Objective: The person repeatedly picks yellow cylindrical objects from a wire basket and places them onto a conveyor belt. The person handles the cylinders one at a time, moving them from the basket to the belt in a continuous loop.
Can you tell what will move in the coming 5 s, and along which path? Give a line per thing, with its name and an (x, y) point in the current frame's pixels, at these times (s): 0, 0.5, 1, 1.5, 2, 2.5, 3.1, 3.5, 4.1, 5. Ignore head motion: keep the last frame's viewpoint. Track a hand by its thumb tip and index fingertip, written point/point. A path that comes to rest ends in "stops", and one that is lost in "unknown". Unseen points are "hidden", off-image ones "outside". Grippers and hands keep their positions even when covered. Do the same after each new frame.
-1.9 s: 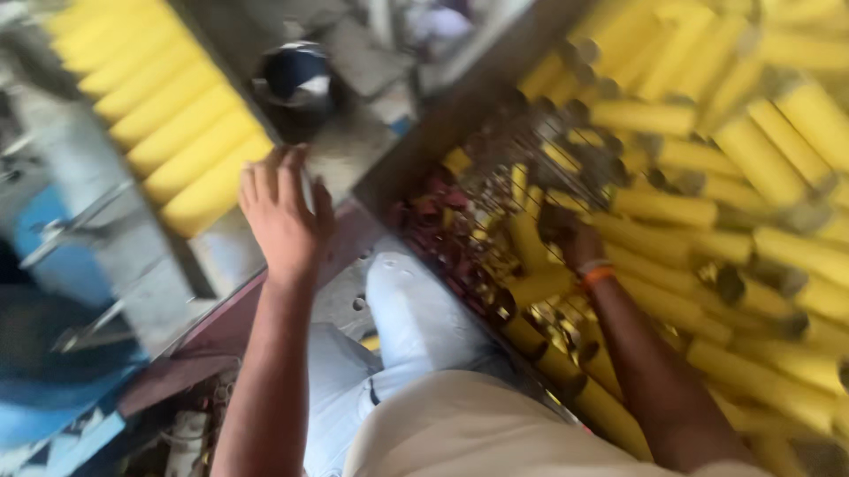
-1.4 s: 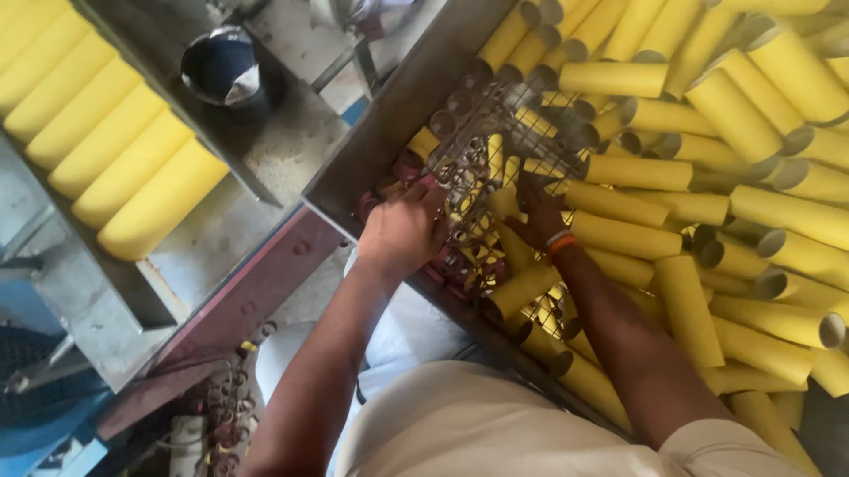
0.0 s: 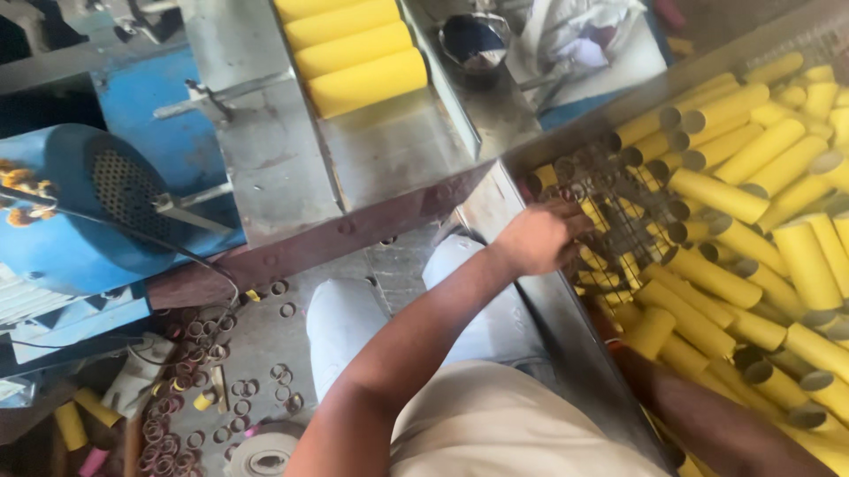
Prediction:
pair of yellow cardboard tubes: hidden (550, 94) (377, 120) outside stops
pair of yellow cardboard tubes: hidden hidden hidden hidden (675, 307) (689, 154) (396, 141) (357, 76) stops
pair of yellow cardboard tubes: hidden hidden hidden hidden hidden hidden hidden (651, 321) (656, 307) (407, 147)
left hand: (576, 249)/(591, 226) (512, 183)/(480, 104) (398, 170)/(379, 79) (589, 237)/(606, 192) (574, 264)/(587, 234) (605, 237)/(605, 174) (416, 197)/(384, 105) (577, 247)/(593, 186) (600, 274)/(610, 243) (448, 199)/(404, 107)
right hand: (599, 310)/(585, 305) (628, 76)/(658, 36) (514, 114)/(506, 98) (552, 330)/(554, 305) (682, 310)/(704, 309) (727, 168)/(738, 129) (534, 145)/(531, 137) (637, 331)/(653, 321) (681, 304)/(703, 291) (463, 113)/(461, 83)

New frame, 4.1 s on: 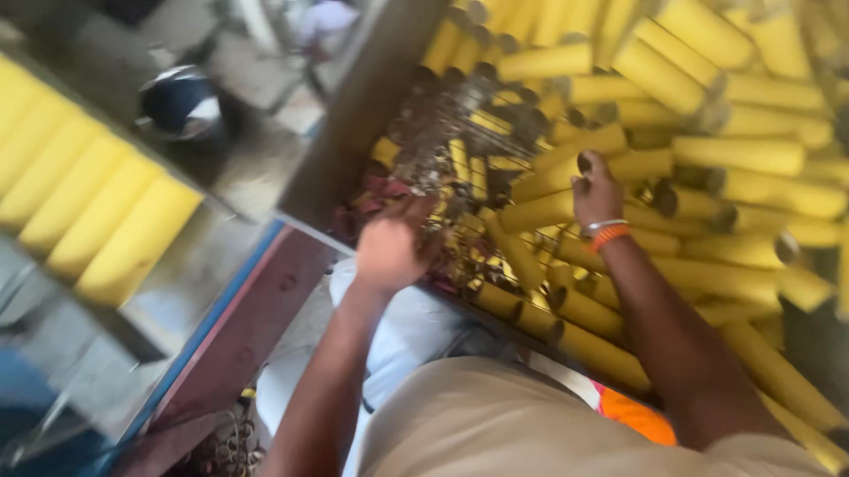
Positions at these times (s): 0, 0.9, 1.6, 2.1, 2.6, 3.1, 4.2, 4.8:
pair of yellow cardboard tubes: (550, 196) (161, 259) (89, 231) stops
pair of yellow cardboard tubes: hidden hidden hidden hidden (518, 214) (329, 135) (173, 243) (76, 241)
left hand: (447, 231)/(438, 196) (243, 274)/(107, 238) (330, 221)/(280, 167) (410, 228)/(398, 195) (425, 218)/(412, 191) (328, 306)/(304, 289) (253, 251)/(170, 200) (383, 225)/(375, 193)
right hand: (575, 175)/(587, 150) (205, 176)/(178, 151) (498, 206)/(499, 197) (460, 177)/(450, 151) (505, 186)/(484, 185) (424, 54)/(408, 21) (360, 150)/(350, 137) (507, 169)/(502, 139)

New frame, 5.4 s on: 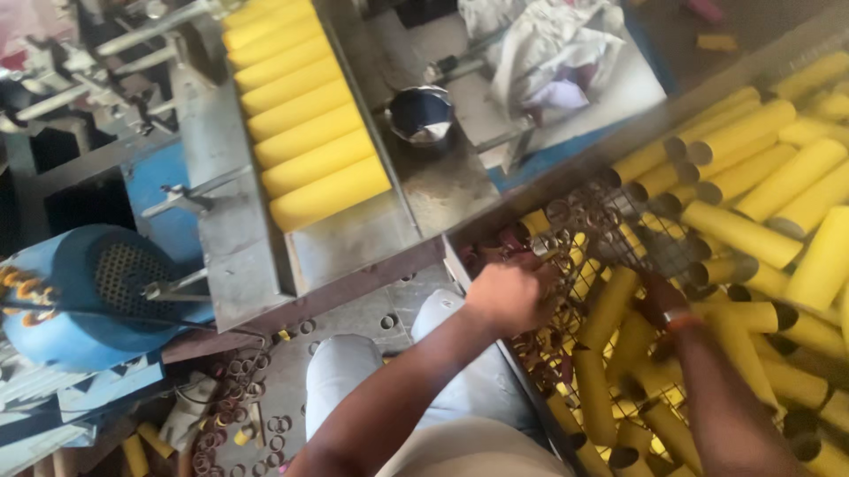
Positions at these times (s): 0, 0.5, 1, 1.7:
pair of yellow cardboard tubes: (621, 325) (661, 263) (427, 227) (348, 229)
left hand: (554, 302)/(549, 275) (547, 329)/(555, 300) (415, 381)/(396, 369) (387, 270)/(352, 195)
right hand: (628, 299)/(629, 262) (726, 261)/(730, 242) (479, 199)/(481, 164) (559, 246)/(560, 231)

